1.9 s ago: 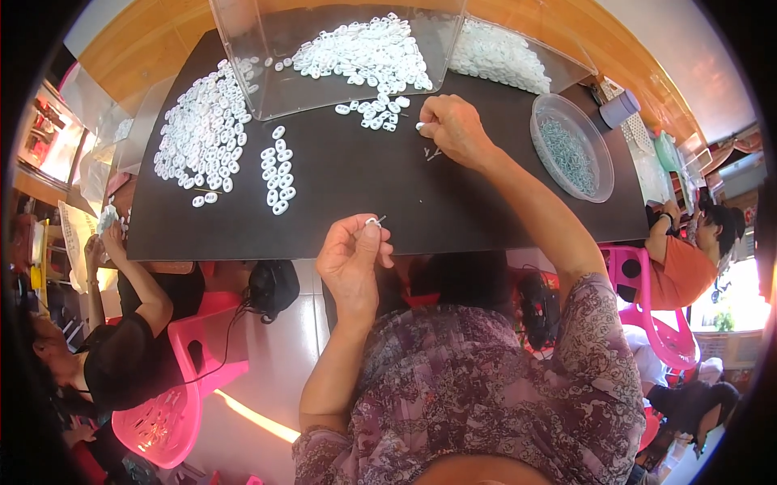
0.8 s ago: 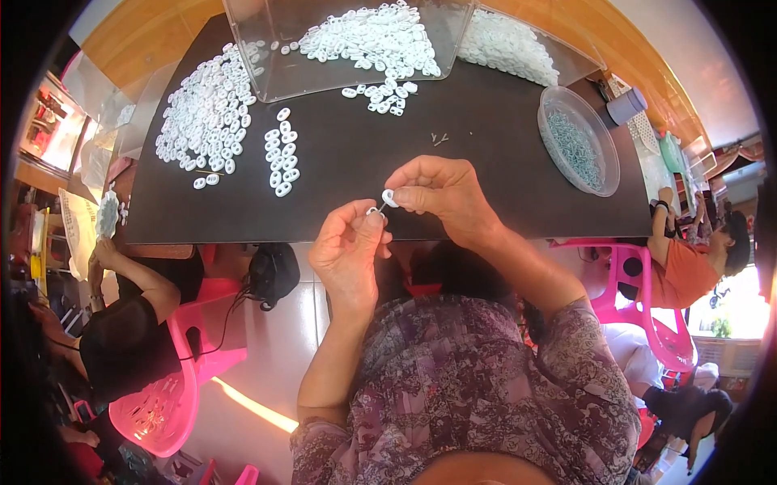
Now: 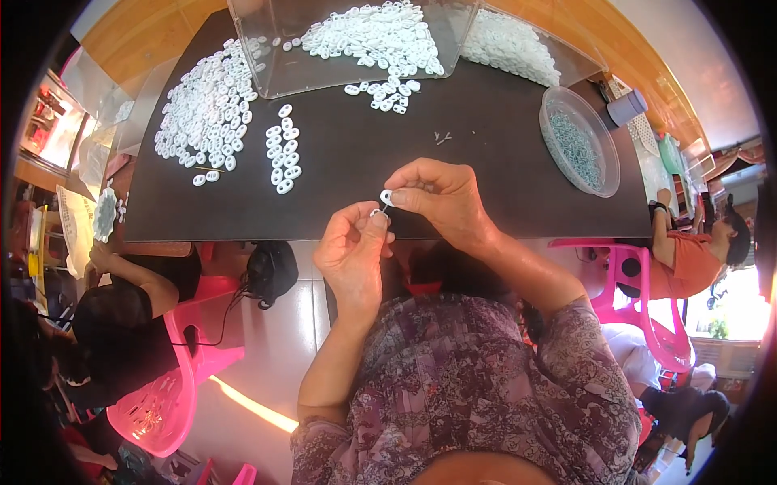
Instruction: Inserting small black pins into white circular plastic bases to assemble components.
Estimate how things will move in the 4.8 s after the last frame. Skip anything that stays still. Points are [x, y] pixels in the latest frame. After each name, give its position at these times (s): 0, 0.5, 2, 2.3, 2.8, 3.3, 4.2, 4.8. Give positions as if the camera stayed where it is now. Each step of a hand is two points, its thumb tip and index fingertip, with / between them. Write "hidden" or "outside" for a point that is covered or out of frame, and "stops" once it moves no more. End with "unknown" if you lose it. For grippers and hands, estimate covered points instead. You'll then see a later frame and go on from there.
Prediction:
white plastic two-hole insert: [376, 213] [380, 213] [393, 214] [392, 217] [389, 222] [385, 225] [381, 233] [379, 236]
white oval plastic base: [387, 196] [381, 205] [388, 205] [386, 208] [386, 216] [384, 217] [380, 227] [379, 231]
left hand: [380, 215]/[376, 205] [381, 213]/[374, 201] [381, 211]/[378, 194] [380, 215]/[379, 196] [379, 224]/[378, 203] [372, 226]/[373, 209] [369, 237]/[369, 215] [366, 238]/[370, 221]
right hand: [396, 197]/[391, 190] [394, 203]/[389, 199] [397, 221]/[399, 200] [395, 224]/[400, 200] [394, 229]/[395, 205] [391, 230]/[393, 203] [382, 238]/[388, 213] [384, 235]/[387, 219]

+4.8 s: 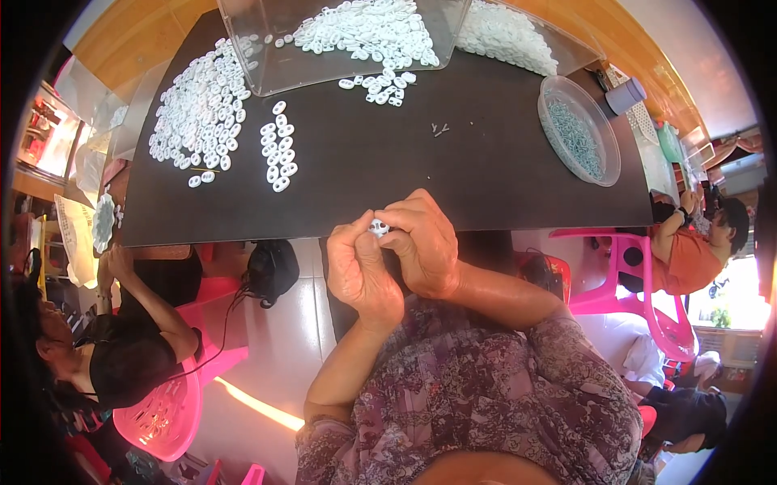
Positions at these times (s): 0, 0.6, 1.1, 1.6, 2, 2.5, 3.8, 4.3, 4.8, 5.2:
white plastic two-hole insert: [379, 230] [383, 216] [508, 45] outside hidden hidden hidden hidden hidden hidden
white oval plastic base: [379, 226] [383, 212] [509, 44] outside hidden hidden hidden hidden hidden hidden
left hand: [366, 233]/[369, 215] [369, 223]/[371, 202] [381, 123]/[391, 111] [391, 117]/[392, 115] [388, 127]/[393, 121] [386, 159]/[380, 154] [381, 199]/[386, 198] [385, 209]/[388, 209] [373, 208]/[378, 205] [375, 209]/[380, 209]
right hand: [384, 229]/[386, 213] [388, 221]/[394, 204] [511, 51]/[512, 42] outside [480, 44]/[478, 39] [413, 86]/[416, 85] [399, 203]/[397, 195] [395, 208]/[392, 199] [392, 201]/[387, 202] [389, 202]/[389, 205]

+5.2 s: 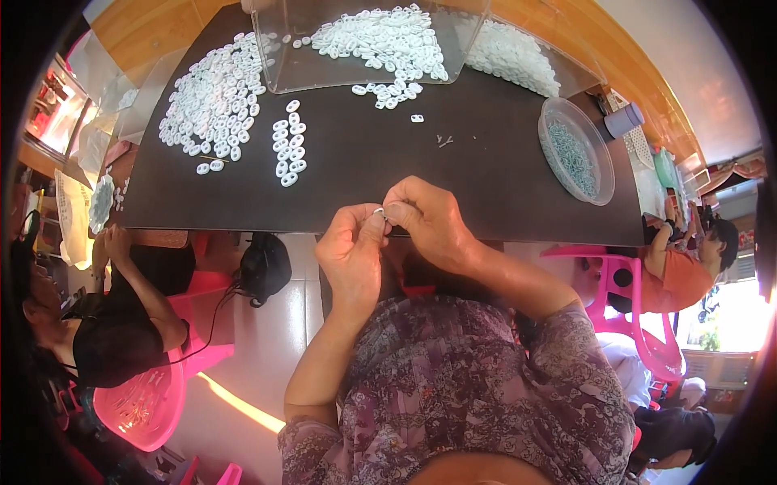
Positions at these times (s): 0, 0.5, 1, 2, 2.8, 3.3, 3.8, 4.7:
white plastic two-hole insert: [379, 212] [377, 197] [378, 188] [377, 189] [361, 195] [366, 200] [373, 205] [375, 208]
small dark metal pin: [386, 203] [386, 194] [387, 184] [386, 187] [370, 190] [375, 195] [379, 201] hidden
white oval plastic base: hidden hidden hidden [409, 118] [384, 188] [387, 189] [383, 191] [379, 203]
left hand: [379, 211]/[384, 212] [375, 195]/[379, 194] [376, 187]/[378, 185] [375, 187]/[376, 186] [360, 193]/[362, 191] [366, 203]/[363, 189] [373, 207]/[372, 199] [377, 212]/[372, 190]
right hand: [393, 206]/[392, 209] [405, 177]/[404, 180] [420, 95]/[413, 91] [412, 118]/[413, 114] [393, 189]/[386, 182] [397, 191]/[390, 183] [394, 193]/[387, 185] [389, 210]/[380, 195]

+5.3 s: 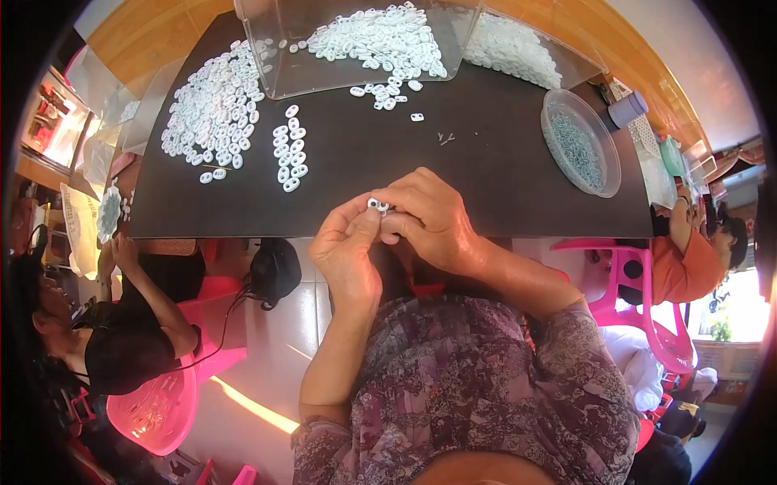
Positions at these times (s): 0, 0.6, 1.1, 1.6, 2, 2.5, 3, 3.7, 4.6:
white plastic two-hole insert: [381, 210] [388, 208] [388, 212] [384, 219] [380, 221] [379, 224] [432, 168] hidden hidden
white oval plastic base: [375, 204] [382, 203] [386, 205] [383, 212] [379, 216] [379, 221] [432, 166] hidden hidden
left hand: [372, 208]/[373, 196] [375, 209]/[375, 194] [379, 213]/[373, 192] [371, 222]/[373, 203] [363, 223]/[369, 208] [364, 225]/[372, 219] [384, 175]/[390, 159] [408, 125]/[413, 119] [385, 157]/[392, 155]
right hand: [391, 215]/[381, 197] [389, 217]/[391, 194] [389, 222]/[396, 196] [390, 225]/[391, 208] [383, 227]/[388, 209] [381, 231]/[386, 214] [440, 169]/[442, 160] [535, 19]/[533, 14] [449, 137]/[451, 136]

